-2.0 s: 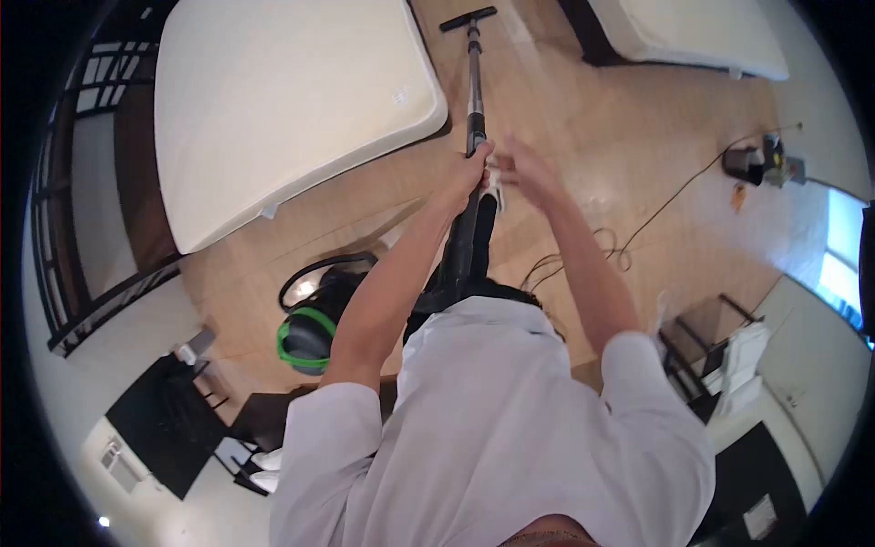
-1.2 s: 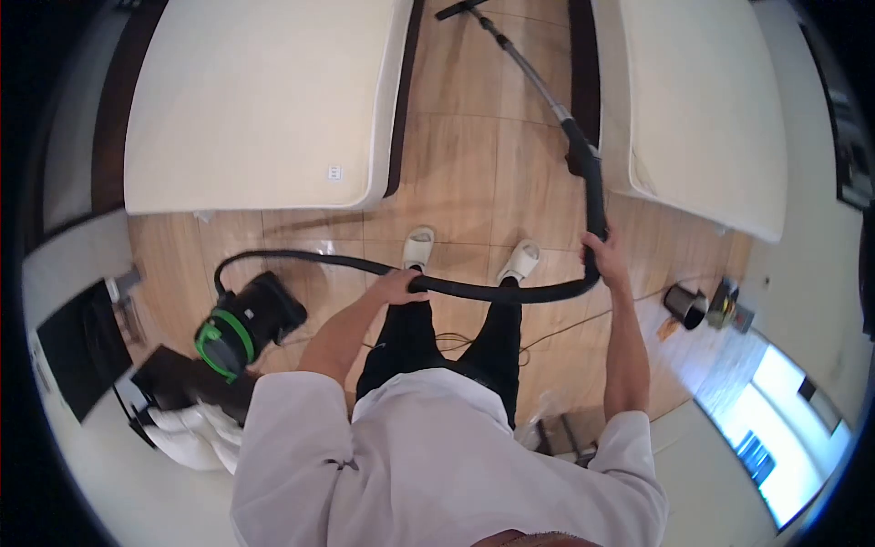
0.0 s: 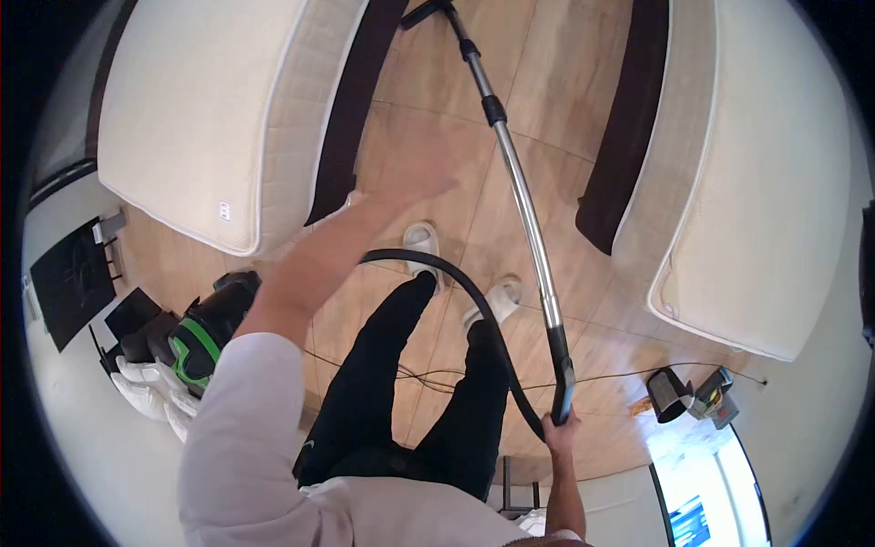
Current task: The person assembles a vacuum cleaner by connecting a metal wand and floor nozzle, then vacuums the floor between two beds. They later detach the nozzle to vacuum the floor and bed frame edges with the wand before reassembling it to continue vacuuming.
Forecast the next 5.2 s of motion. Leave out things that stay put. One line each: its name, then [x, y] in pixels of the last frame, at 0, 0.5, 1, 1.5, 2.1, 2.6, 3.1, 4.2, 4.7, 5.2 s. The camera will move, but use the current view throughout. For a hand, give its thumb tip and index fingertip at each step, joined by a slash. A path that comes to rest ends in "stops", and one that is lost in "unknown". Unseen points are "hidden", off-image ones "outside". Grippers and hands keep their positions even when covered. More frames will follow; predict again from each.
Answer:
metal vacuum wand with floor nozzle and black hose: [522, 198] [506, 201] [494, 111] [440, 38] [431, 39] [428, 44] [429, 46] [424, 42] [435, 38] [446, 62]
left hand: [444, 173]/[461, 144] [490, 167]/[499, 156] [462, 112]/[442, 96] [453, 106]/[434, 91] [442, 103]/[428, 94] [418, 17]/[419, 25] [417, 17]/[416, 24] [412, 13]/[410, 19] [426, 11]/[423, 20] [475, 69]/[478, 83]
right hand: [545, 410]/[555, 406] [544, 340]/[552, 339] [546, 214]/[557, 209] [475, 90]/[485, 86] [477, 87]/[485, 82] [468, 92]/[480, 88] [459, 103]/[468, 103] [458, 89]/[469, 91] [465, 100]/[470, 102] [517, 168]/[527, 167]

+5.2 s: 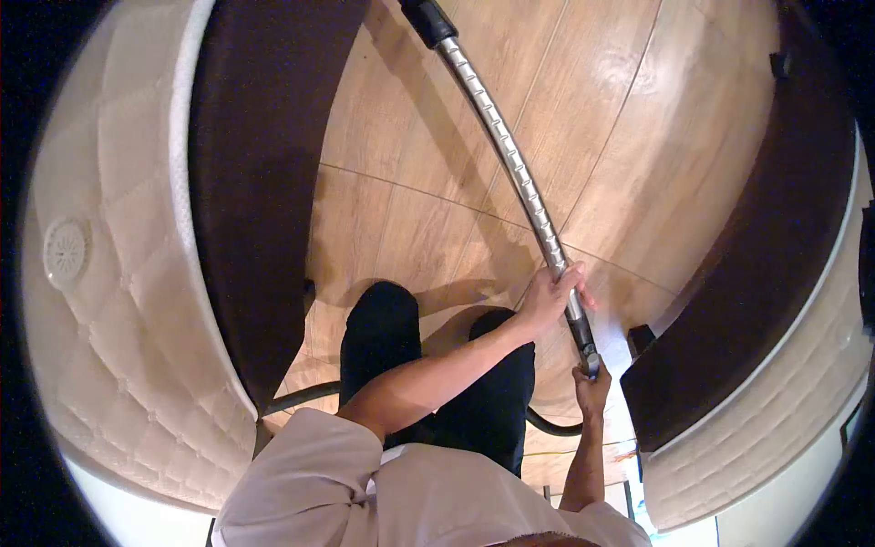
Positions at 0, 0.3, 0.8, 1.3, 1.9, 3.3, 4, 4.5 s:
metal vacuum wand with floor nozzle and black hose: [511, 157] [531, 143] [486, 88] [484, 111] [460, 159] [521, 271] [571, 344] [587, 417]
left hand: [582, 259]/[580, 284] [517, 189]/[504, 178] [481, 200]/[462, 164] [473, 204]/[455, 166] [466, 198]/[458, 171] [553, 301]/[548, 303] [575, 404]/[567, 406] [581, 423]/[566, 430]
right hand: [576, 363]/[586, 354] [586, 307]/[612, 297] [517, 171]/[541, 136] [535, 203]/[541, 193] [507, 280]/[514, 265] [550, 396]/[562, 386] [522, 461]/[529, 453] [529, 477]/[528, 469]

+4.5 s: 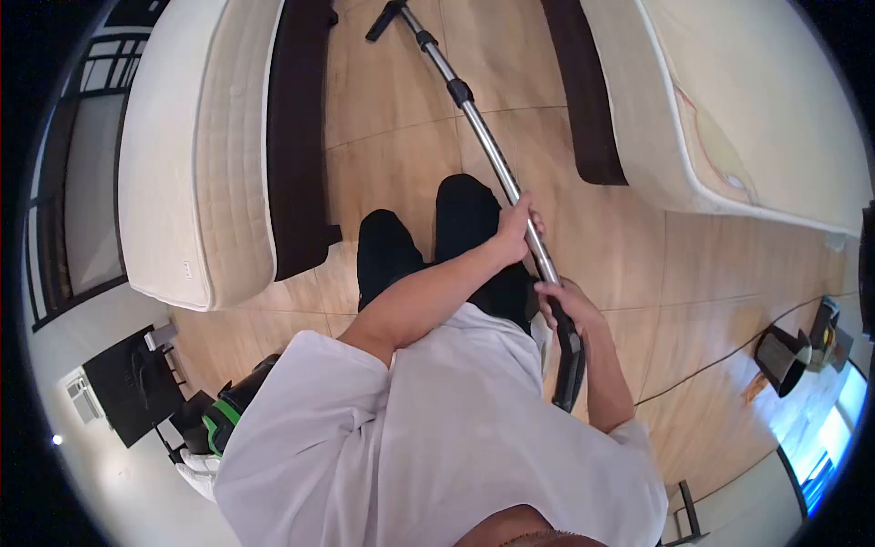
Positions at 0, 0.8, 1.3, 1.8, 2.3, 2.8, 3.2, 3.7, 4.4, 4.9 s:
metal vacuum wand with floor nozzle and black hose: [492, 150] [506, 190] [490, 190] [492, 169] [448, 142] [473, 173] [478, 183] [475, 193] [477, 186] [470, 191]
left hand: [528, 182]/[527, 203] [525, 175]/[525, 199] [515, 188]/[510, 200] [539, 218]/[545, 244] [510, 187]/[526, 209] [524, 214]/[531, 237] [508, 182]/[510, 205] [510, 193]/[502, 205] [506, 184]/[497, 199] [505, 196]/[499, 205]
right hand: [539, 286]/[542, 286] [552, 330]/[561, 326] [533, 311]/[537, 319] [548, 297]/[563, 273] [532, 259]/[539, 241] [548, 303]/[561, 283] [567, 317]/[579, 312] [556, 325]/[565, 331] [562, 316]/[565, 327] [551, 349]/[559, 365]

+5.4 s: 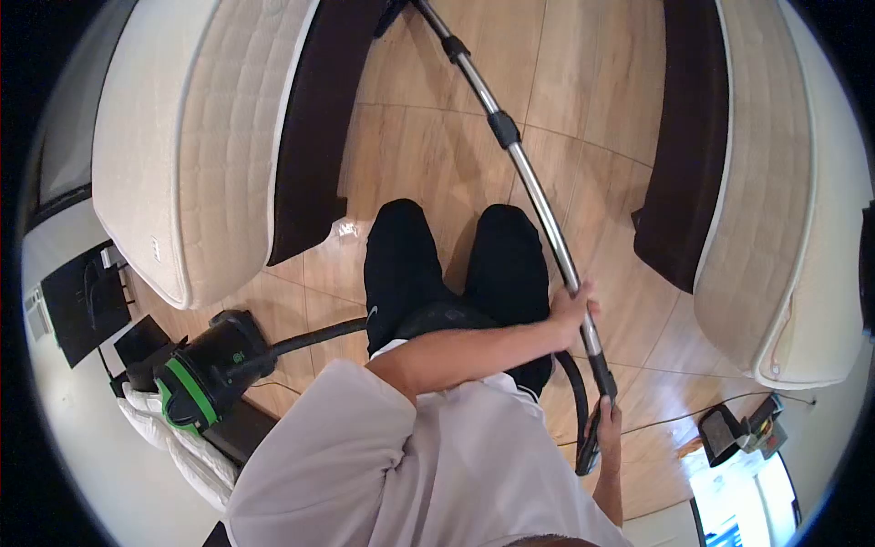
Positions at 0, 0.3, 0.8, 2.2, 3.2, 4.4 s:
metal vacuum wand with floor nozzle and black hose: [530, 185] [519, 166] [464, 80] [481, 110] [417, 40] [533, 178]
left hand: [589, 270]/[586, 287] [572, 224]/[570, 236] [478, 87]/[466, 94] [511, 132]/[502, 144] [436, 50]/[435, 62] [575, 270]/[552, 276]
right hand: [607, 391]/[596, 407] [607, 342]/[597, 363] [536, 155]/[531, 178] [556, 244]/[568, 233] [449, 81]/[463, 74] [595, 433]/[617, 416]

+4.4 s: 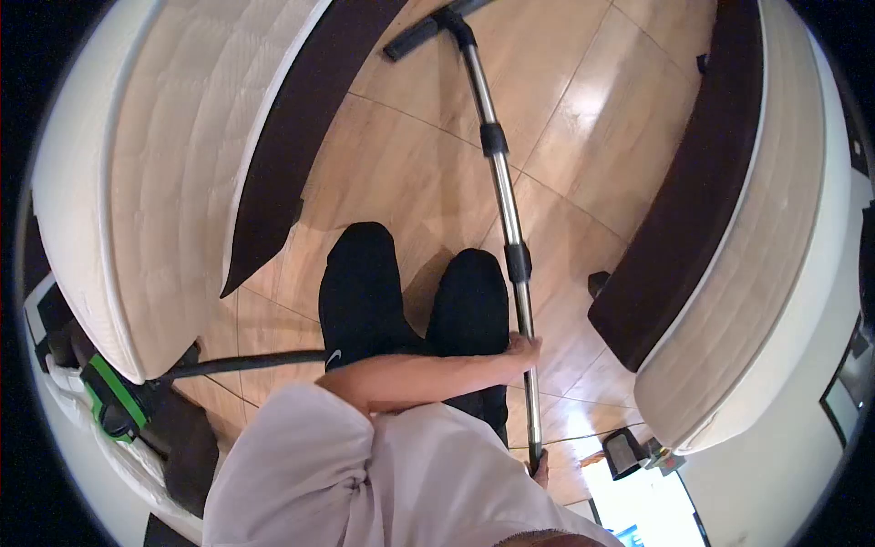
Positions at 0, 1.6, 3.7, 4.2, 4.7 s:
metal vacuum wand with floor nozzle and black hose: [510, 219] [399, 70] hidden hidden [489, 231]
left hand: [537, 327]/[511, 323] [426, 160]/[399, 122] unknown
right hand: [526, 457]/[545, 444] [405, 93]/[418, 87] unknown

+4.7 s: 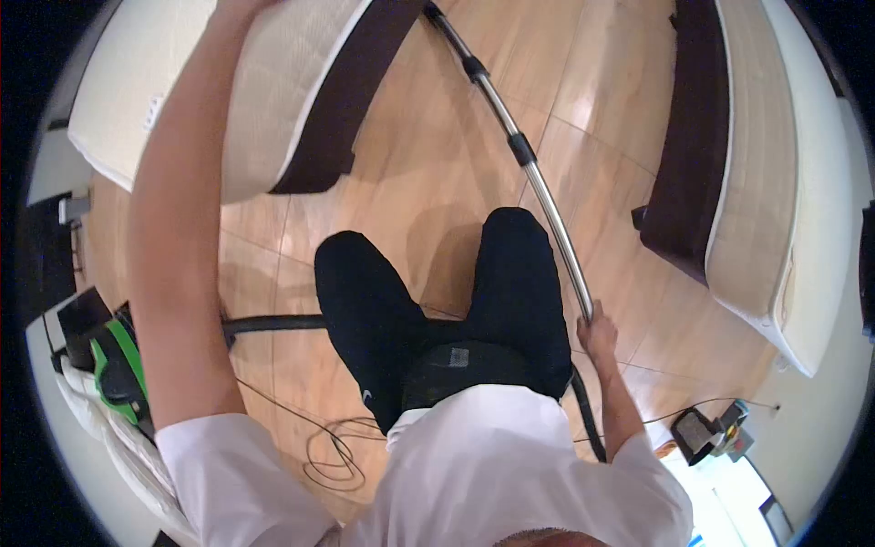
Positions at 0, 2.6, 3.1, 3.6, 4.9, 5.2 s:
metal vacuum wand with floor nozzle and black hose: [530, 167] outside [390, 2] [415, 27] [445, 22] [437, 39]
right hand: [581, 315]/[595, 299] [413, 39]/[408, 38] [391, 12]/[383, 15] [418, 24]/[412, 29] [459, 92]/[474, 79] [456, 119]/[472, 105]

